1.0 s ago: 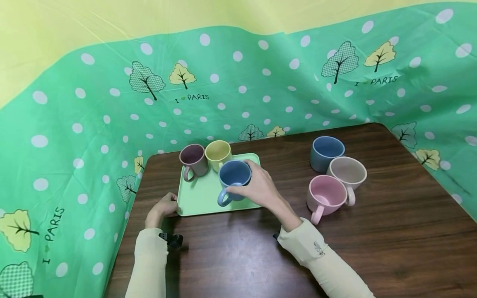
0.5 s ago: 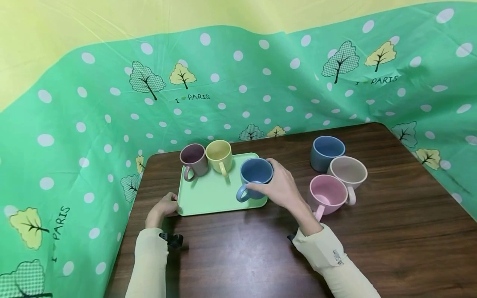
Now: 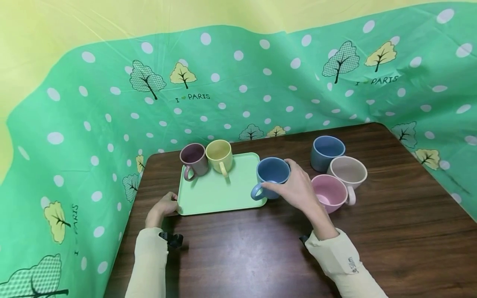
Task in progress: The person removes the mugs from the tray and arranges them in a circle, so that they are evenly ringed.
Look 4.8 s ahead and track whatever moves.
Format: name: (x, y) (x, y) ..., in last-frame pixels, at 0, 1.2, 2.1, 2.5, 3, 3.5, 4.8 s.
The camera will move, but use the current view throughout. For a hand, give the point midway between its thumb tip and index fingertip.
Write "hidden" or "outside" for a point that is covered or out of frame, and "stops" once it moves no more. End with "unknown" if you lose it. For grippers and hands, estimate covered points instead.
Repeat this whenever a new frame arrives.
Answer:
blue mug: (273, 176) (281, 179) (284, 179) (289, 180) (291, 181) stops
right hand: (282, 172) (291, 176) (293, 176) (298, 178) (300, 180) stops

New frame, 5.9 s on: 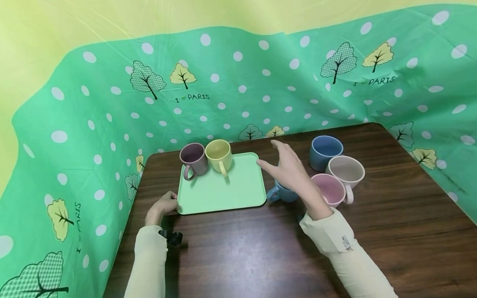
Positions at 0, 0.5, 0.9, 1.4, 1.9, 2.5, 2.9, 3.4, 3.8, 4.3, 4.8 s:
yellow mug: (218, 155) (218, 155) (218, 155) (218, 155) (219, 155) (219, 155) (220, 156) (227, 158) (238, 153) (254, 151) (268, 153)
right hand: (273, 150) (250, 141) (238, 145) (232, 149) (226, 147) (224, 147) (225, 148) (230, 151) (241, 146) (259, 141) (274, 141)

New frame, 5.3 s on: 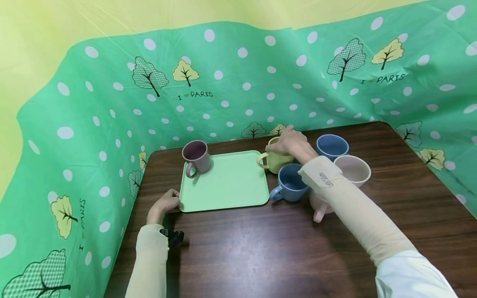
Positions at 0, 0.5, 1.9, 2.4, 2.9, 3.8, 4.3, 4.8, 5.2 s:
right hand: (286, 141) (288, 143) (283, 153) (278, 134) (241, 132) (214, 144) (210, 148) (208, 150) (206, 150)

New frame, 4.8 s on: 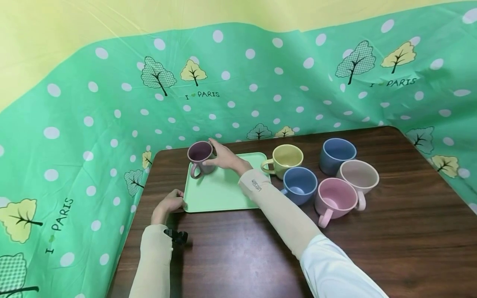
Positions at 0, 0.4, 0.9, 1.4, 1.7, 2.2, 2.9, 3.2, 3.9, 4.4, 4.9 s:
dark purple mug: (201, 157) (202, 158) (203, 159) (203, 160) (206, 160) (207, 163) (213, 160) (217, 155) (242, 138) (259, 134) (276, 133)
right hand: (213, 150) (211, 150) (209, 151) (209, 152) (211, 154) (211, 156) (216, 153) (220, 147) (245, 132) (262, 125) (281, 124)

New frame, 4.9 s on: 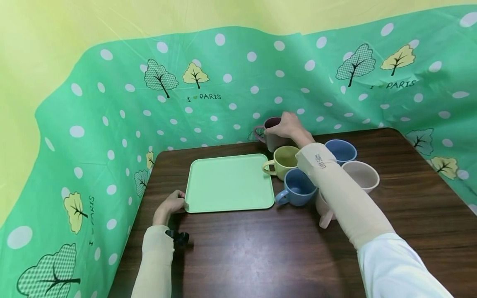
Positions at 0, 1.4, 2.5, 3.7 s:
dark purple mug: (277, 134) (300, 138) (306, 146) hidden
right hand: (281, 125) (308, 127) (316, 130) unknown

